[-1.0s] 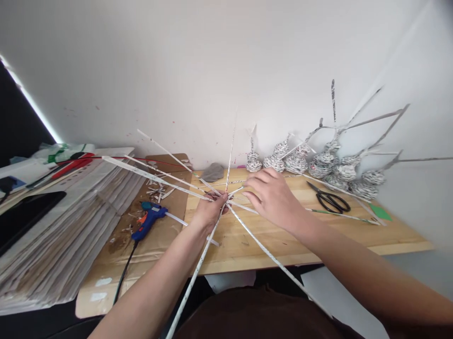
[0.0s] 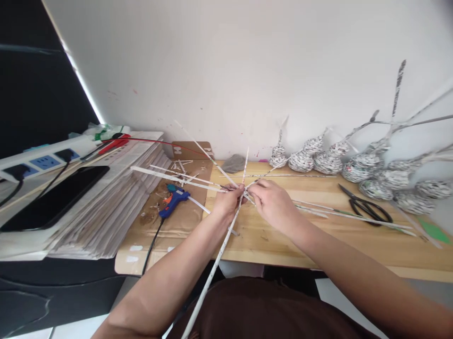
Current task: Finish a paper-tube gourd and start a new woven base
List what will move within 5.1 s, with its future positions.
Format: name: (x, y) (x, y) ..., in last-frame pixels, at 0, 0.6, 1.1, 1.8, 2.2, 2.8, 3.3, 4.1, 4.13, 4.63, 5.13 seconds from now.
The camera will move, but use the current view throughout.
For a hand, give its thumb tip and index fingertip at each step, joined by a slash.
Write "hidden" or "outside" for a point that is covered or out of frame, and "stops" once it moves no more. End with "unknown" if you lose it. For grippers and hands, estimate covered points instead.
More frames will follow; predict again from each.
star-shaped woven paper-tube base: (243, 191) (241, 193) (247, 194) (249, 191) (255, 182) (248, 189) (245, 192) (247, 194) (247, 195) (243, 195) (241, 197)
left hand: (249, 183)/(242, 189) (251, 184)/(243, 189) (254, 187)/(245, 191) (254, 181)/(247, 188) (252, 191)/(252, 181) (251, 185)/(246, 189) (251, 185)/(245, 190) (255, 189)/(249, 192) (255, 189)/(249, 192) (248, 192)/(244, 191) (244, 193)/(241, 193)
right hand: (254, 193)/(249, 197) (245, 194)/(248, 197) (248, 197)/(252, 195) (252, 191)/(257, 192) (256, 183)/(263, 183) (251, 189)/(254, 190) (252, 191)/(251, 191) (255, 195)/(255, 194) (255, 195)/(254, 194) (249, 198)/(250, 198) (246, 198)/(247, 197)

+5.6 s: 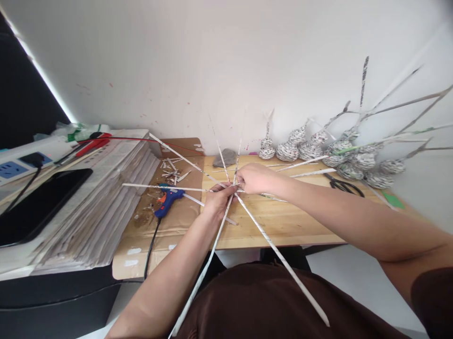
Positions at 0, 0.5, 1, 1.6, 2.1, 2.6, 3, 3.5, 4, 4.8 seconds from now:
star-shaped woven paper-tube base: (234, 188) (231, 188) (233, 188) (234, 186) (235, 183) (233, 190) (231, 193) (232, 196) stops
left hand: (239, 186)/(234, 185) (235, 185)/(230, 184) (239, 184)/(233, 184) (238, 182)/(233, 183) (236, 194)/(233, 182) (237, 187)/(232, 188) (237, 191)/(229, 196) (239, 194)/(227, 196) (240, 197)/(229, 198) (242, 197)/(233, 198)
right hand: (241, 186)/(243, 186) (245, 187)/(243, 190) (244, 190)/(238, 192) (235, 189)/(238, 191) (239, 185)/(241, 187) (235, 193)/(239, 194) (243, 183)/(243, 184) (245, 204)/(247, 207) (248, 203)/(253, 210) (238, 198)/(240, 201)

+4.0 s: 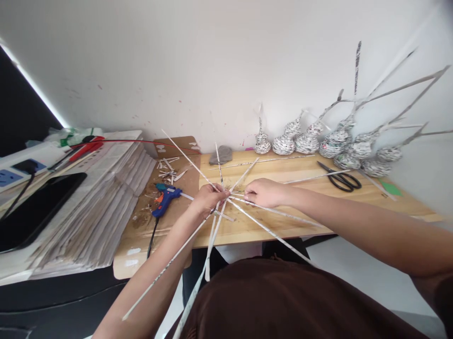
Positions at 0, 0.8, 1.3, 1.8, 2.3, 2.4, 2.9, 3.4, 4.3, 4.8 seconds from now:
right hand: (244, 198)/(250, 205) (234, 194)/(236, 197) (233, 197)/(231, 196) (238, 193)/(236, 194) (233, 188)/(235, 188) (233, 188)/(235, 188) (233, 192)/(233, 194) (231, 197)/(228, 198) (231, 200)/(233, 202) (238, 202)/(236, 201)

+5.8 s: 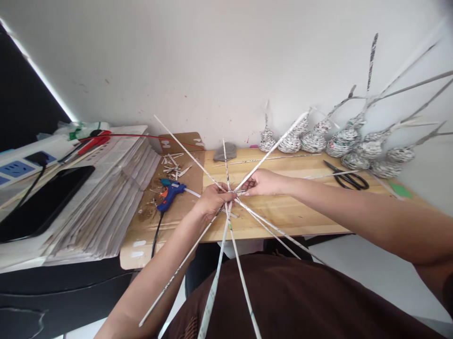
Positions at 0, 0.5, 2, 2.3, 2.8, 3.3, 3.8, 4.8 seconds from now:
left hand: (241, 195)/(229, 192) (242, 197)/(229, 193) (238, 195)/(233, 194) (241, 195)/(233, 195) (240, 191)/(231, 194) (239, 186)/(231, 186) (239, 183)/(233, 185) (241, 180)/(237, 187)
right hand: (245, 196)/(241, 192) (249, 193)/(249, 191) (245, 194)/(236, 194) (245, 198)/(235, 197) (240, 203)/(233, 202) (239, 197)/(233, 196) (241, 193)/(236, 195) (238, 189)/(240, 193)

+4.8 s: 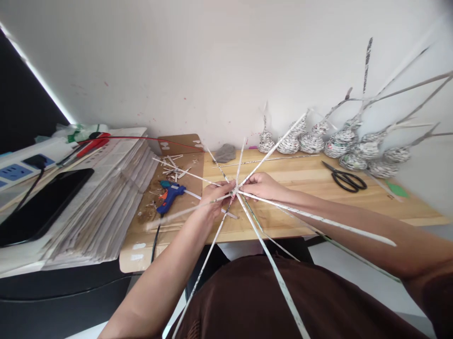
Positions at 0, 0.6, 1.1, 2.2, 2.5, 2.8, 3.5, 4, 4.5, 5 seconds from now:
star-shaped woven paper-tube base: (236, 189) (240, 184) (252, 179) (265, 186) (257, 190) (252, 192) (249, 193) (249, 194) (250, 197) (250, 197)
right hand: (239, 190)/(240, 194) (244, 184)/(246, 185) (254, 182)/(255, 180) (269, 188)/(264, 186) (262, 191)/(259, 191) (255, 193)/(255, 191) (254, 191)/(253, 191) (254, 192)/(253, 191) (257, 198)/(258, 196) (256, 190)/(253, 193)

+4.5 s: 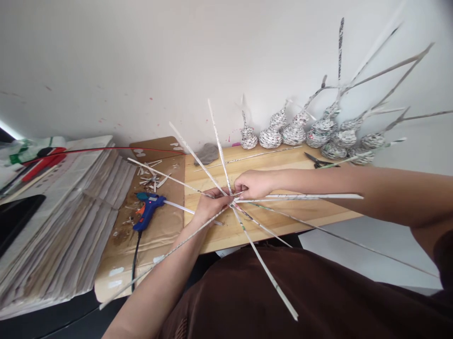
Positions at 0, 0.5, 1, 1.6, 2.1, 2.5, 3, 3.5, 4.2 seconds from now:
left hand: (238, 197)/(235, 193) (238, 198)/(236, 196) (237, 199)/(236, 204) (238, 201)/(236, 205) (241, 201)/(235, 205) (236, 199)/(234, 199) (234, 197)/(231, 195) (230, 189)/(226, 193) (230, 190)/(227, 191)
right hand: (240, 201)/(241, 198) (238, 192)/(235, 195) (237, 201)/(236, 197) (235, 200)/(235, 196) (234, 198)/(234, 191) (232, 201)/(234, 198) (234, 200)/(233, 204) (237, 204)/(226, 198) (246, 198)/(238, 194)

